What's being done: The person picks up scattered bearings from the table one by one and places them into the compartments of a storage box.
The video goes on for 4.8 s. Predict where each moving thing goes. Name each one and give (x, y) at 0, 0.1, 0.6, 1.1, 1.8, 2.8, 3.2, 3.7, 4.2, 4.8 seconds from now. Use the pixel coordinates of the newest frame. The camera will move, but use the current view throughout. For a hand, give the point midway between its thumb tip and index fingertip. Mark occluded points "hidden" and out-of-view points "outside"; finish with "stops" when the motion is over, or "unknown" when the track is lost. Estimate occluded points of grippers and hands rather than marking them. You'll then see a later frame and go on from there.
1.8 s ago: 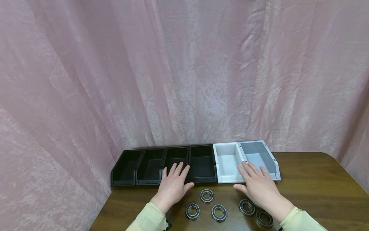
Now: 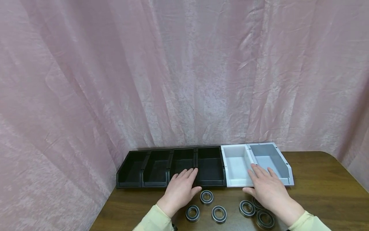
storage box of joined black, white and gray bins: (197, 167) (198, 167) (203, 168) (202, 167) (204, 168) (209, 167) (209, 167) (213, 166) stops
left hand: (197, 178) (198, 178) (202, 179) (205, 177) (205, 175) (188, 170) stops
right hand: (243, 180) (245, 180) (250, 182) (250, 182) (251, 182) (257, 183) (257, 182) (261, 180) (260, 180) (255, 192)

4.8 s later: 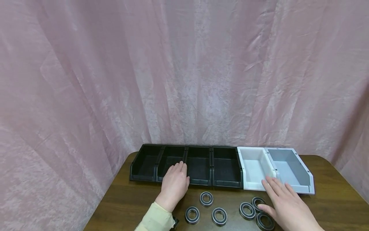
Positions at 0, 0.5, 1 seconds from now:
right hand: (257, 194) (259, 207) (259, 213)

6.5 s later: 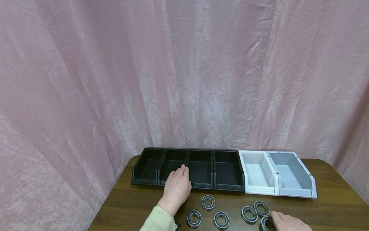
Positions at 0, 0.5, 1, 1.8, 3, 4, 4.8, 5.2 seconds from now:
metal ring bearing with black seal: hidden (271, 221) (274, 211) (274, 204) (274, 204) (276, 190) (281, 176) (283, 172)

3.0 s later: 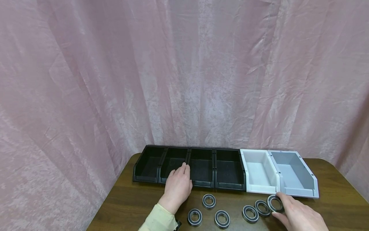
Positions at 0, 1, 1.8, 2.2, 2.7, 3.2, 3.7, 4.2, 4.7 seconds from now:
metal ring bearing with black seal: (276, 204) (277, 190) (282, 176) (285, 172) (287, 168) (288, 168) (288, 170) (288, 172) (288, 175)
right hand: (272, 205) (274, 193) (281, 179) (283, 176) (285, 174) (287, 174) (288, 175) (288, 177) (287, 179)

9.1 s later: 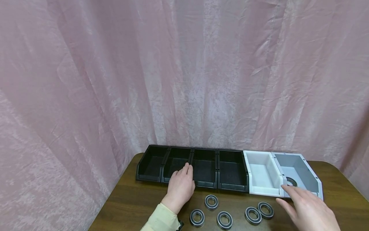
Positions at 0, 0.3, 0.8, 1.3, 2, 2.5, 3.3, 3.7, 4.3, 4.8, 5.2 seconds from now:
right hand: (276, 193) (271, 197) (264, 204) (262, 210) (261, 211) (261, 211) (267, 216) (267, 216) (264, 214) (263, 215) (265, 218)

